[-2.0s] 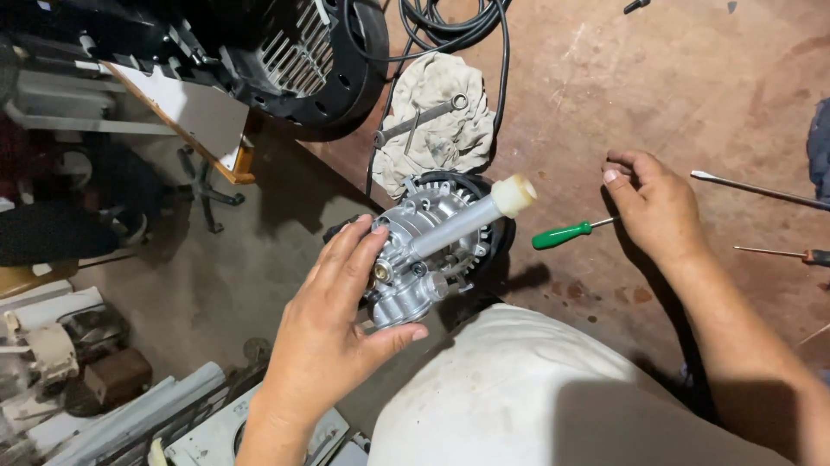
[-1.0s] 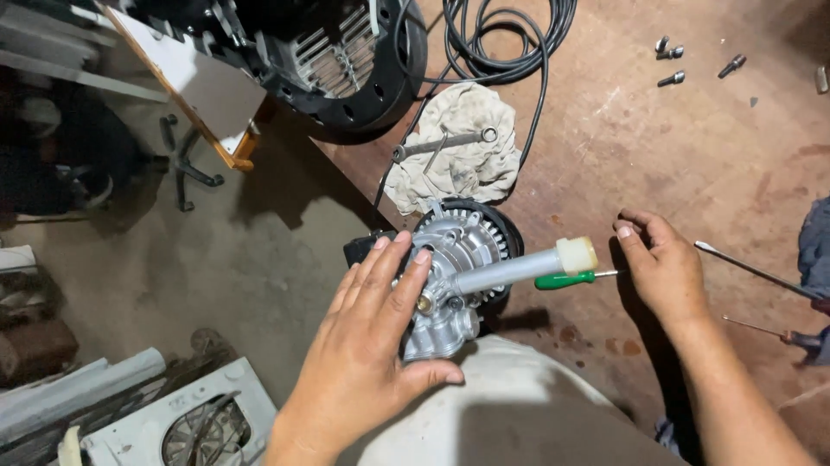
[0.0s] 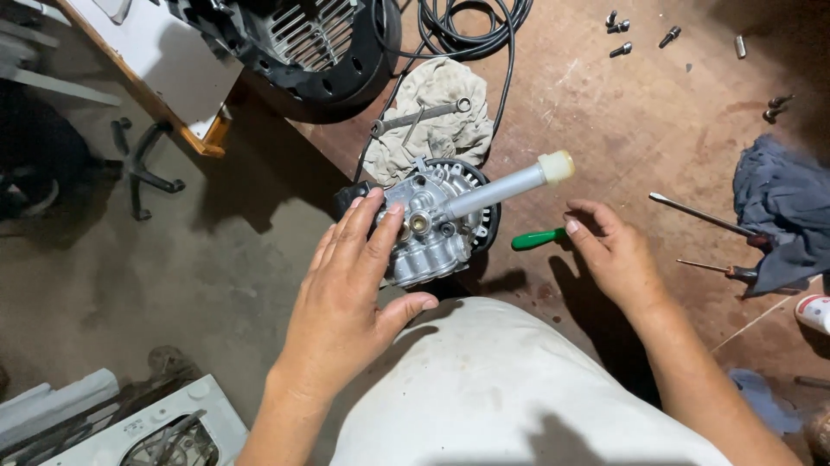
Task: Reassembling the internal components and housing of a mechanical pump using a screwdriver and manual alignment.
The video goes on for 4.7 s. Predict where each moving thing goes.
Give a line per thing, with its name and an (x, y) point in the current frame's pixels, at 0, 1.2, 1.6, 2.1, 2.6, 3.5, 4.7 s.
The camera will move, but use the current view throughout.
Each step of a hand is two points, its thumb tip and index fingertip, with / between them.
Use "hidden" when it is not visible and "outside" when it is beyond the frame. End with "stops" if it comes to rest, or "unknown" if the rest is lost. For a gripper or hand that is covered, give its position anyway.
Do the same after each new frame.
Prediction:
silver pump and motor assembly: (425, 227) (412, 228) (417, 227) (416, 226) (410, 231) (418, 218) (405, 244)
green-handled screwdriver: (547, 237) (535, 238) (609, 246) (425, 229) (412, 225) (427, 214) hidden
left hand: (433, 303)/(399, 209) (442, 302)/(391, 201) (450, 284)/(412, 188) (449, 279)/(413, 187) (443, 275)/(408, 212) (455, 272)/(414, 184) (437, 281)/(414, 201)
right hand: (570, 226)/(569, 210) (539, 248)/(532, 237) (608, 265)/(639, 202) (402, 258)/(394, 210) (380, 261)/(374, 234) (345, 225)/(388, 225) (401, 257)/(382, 251)

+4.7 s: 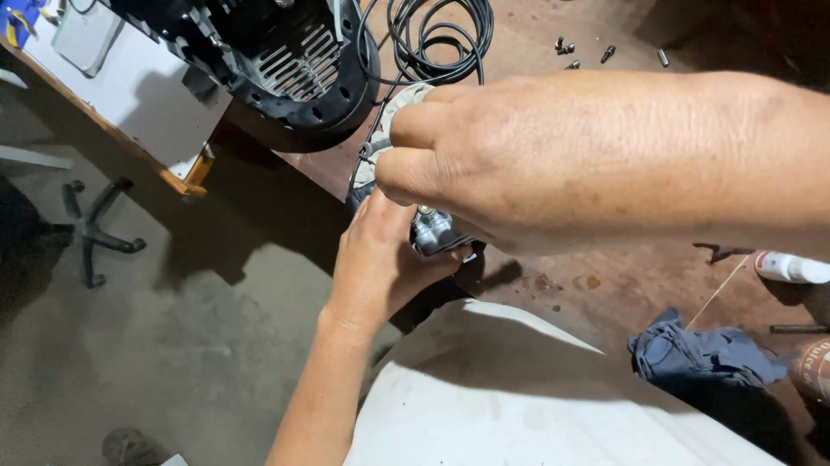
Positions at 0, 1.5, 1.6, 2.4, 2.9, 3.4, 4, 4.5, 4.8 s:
silver pump and motor assembly: (431, 223) (432, 218) (438, 220) (435, 208) stops
green-handled screwdriver: hidden hidden hidden (459, 186) (453, 179) (437, 165) (448, 182) (452, 179) (458, 179)
right hand: (452, 206)/(437, 199) (456, 218)/(476, 207) (465, 170)/(477, 163) (443, 161)/(505, 129) (474, 181)/(431, 145) (431, 206)/(441, 106) (467, 175)/(442, 148) (451, 173)/(443, 150) (444, 189)/(437, 160)

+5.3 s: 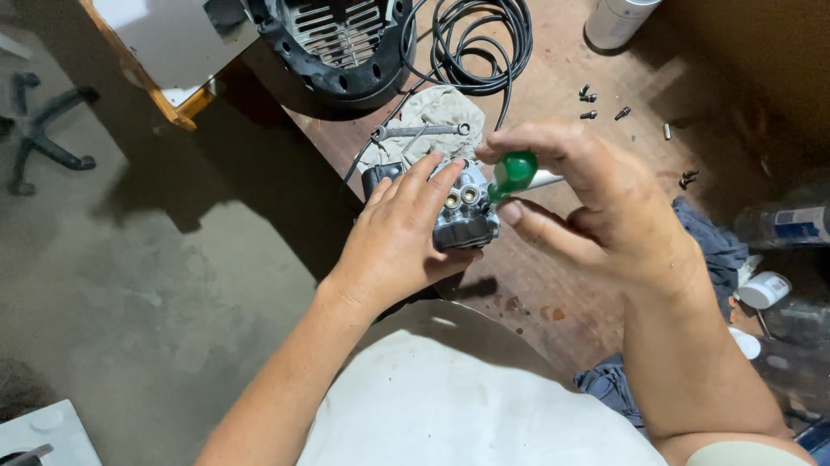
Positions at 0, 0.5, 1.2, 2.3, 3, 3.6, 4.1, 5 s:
green-handled screwdriver: (510, 177) (610, 203) (562, 214) (555, 216) (539, 217) (580, 219) (535, 190) (559, 173)
left hand: (476, 255)/(457, 163) (468, 254)/(481, 184) (476, 217)/(481, 198) (476, 200)/(480, 199) (475, 200)/(481, 198) (489, 261)/(484, 186) (468, 255)/(481, 180) (475, 255)/(483, 179)
right hand: (500, 208)/(499, 143) (640, 188)/(667, 181) (618, 209)/(592, 205) (602, 207)/(580, 202) (583, 209)/(559, 209) (625, 216)/(620, 209) (524, 204)/(546, 139) (578, 178)/(593, 136)

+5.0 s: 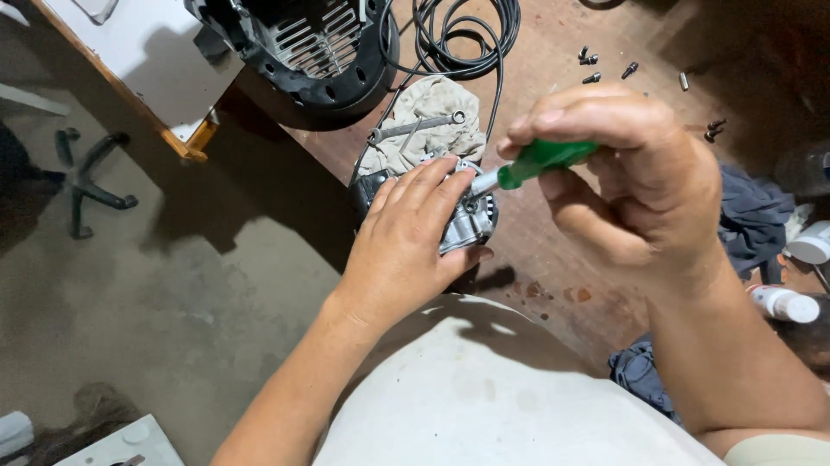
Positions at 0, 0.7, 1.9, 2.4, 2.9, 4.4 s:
green-handled screwdriver: (529, 166) (551, 208) (587, 215) (568, 215) stops
small black and orange screwdriver: (692, 265) (692, 265) (692, 265) (692, 265) (692, 265) (640, 239)
left hand: (472, 252)/(467, 174) (448, 220)/(467, 198) (468, 213)/(462, 204) (470, 202)/(470, 194) (501, 254)/(495, 232) (436, 264)/(430, 246)
right hand: (544, 171)/(548, 127) (585, 203)/(598, 195) (629, 198)/(615, 208) (569, 226)/(579, 216) (565, 266)/(545, 260) (658, 236)/(653, 228)

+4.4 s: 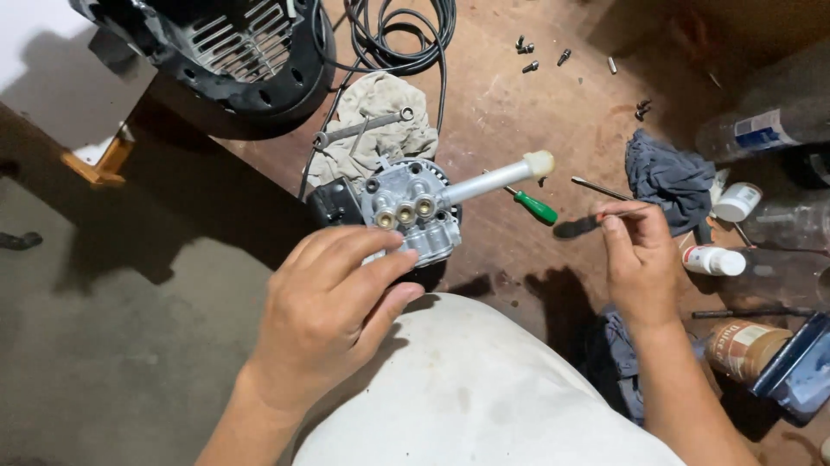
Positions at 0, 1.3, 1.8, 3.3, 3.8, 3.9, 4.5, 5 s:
small black and orange screwdriver: (597, 221) (480, 233) (469, 226) (581, 261) (591, 226) (598, 202) (563, 190) (577, 191)
short dark bolt: hidden hidden hidden (538, 180) (538, 180) (538, 180) (544, 189) (557, 195)
left hand: (417, 279)/(408, 260) (438, 280)/(429, 197) (438, 276)/(430, 194) (572, 257)/(565, 253) (556, 210)/(550, 209) (543, 194)/(544, 196) (537, 178)/(534, 178) (548, 193)/(551, 188)
right hand: (612, 217)/(607, 210) (480, 235)/(460, 229) (463, 222)/(455, 219) (572, 254)/(569, 271) (579, 221)/(575, 232) (571, 211)/(568, 201) (542, 197)/(542, 187) (552, 206)/(556, 200)

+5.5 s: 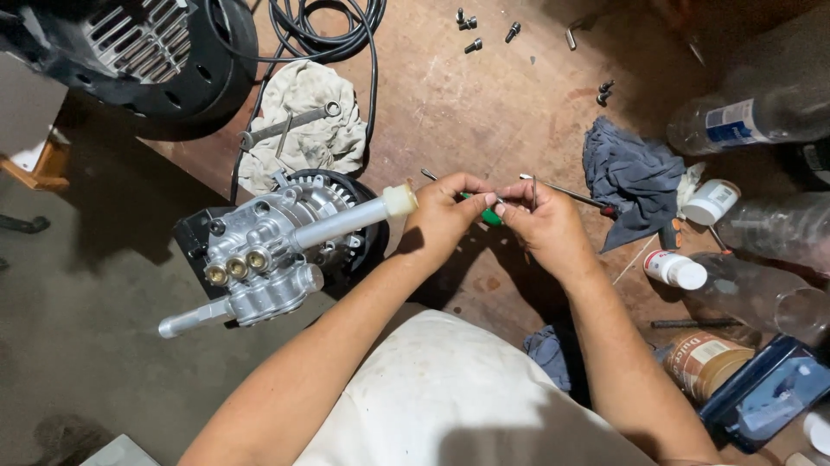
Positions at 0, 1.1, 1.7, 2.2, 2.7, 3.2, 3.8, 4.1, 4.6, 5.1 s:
silver pump and motor assembly: (262, 255) (262, 255) (262, 255) (262, 255) (257, 262) (326, 249) (308, 248) stops
green-handled screwdriver: (484, 212) (484, 212) (484, 212) (484, 212) (484, 212) (484, 212) (484, 212) (459, 197) (275, 284) outside
small black and orange screwdriver: (533, 197) (649, 106) (632, 89) (515, 267) (92, 456) outside (411, 248) (400, 239) (400, 239) hidden
short dark bolt: (498, 201) (613, 116) (619, 87) (611, 88) stops
left hand: (489, 198)/(491, 189) (511, 271)/(518, 256) (463, 368)/(477, 334) (240, 444)/(262, 386) (136, 341)/(137, 307) (230, 284)/(235, 203) (212, 276)/(226, 215) (216, 276)/(213, 212) (218, 276)/(214, 221) (228, 275)/(211, 217)
right hand: (499, 208)/(497, 191) (606, 120)/(617, 112) (616, 99)/(617, 83) (656, 141)/(632, 140) (465, 348)/(481, 282) (218, 297)/(208, 251) (508, 235)/(536, 220) (479, 223)/(499, 225) (383, 308)/(392, 270) outside/(9, 263)

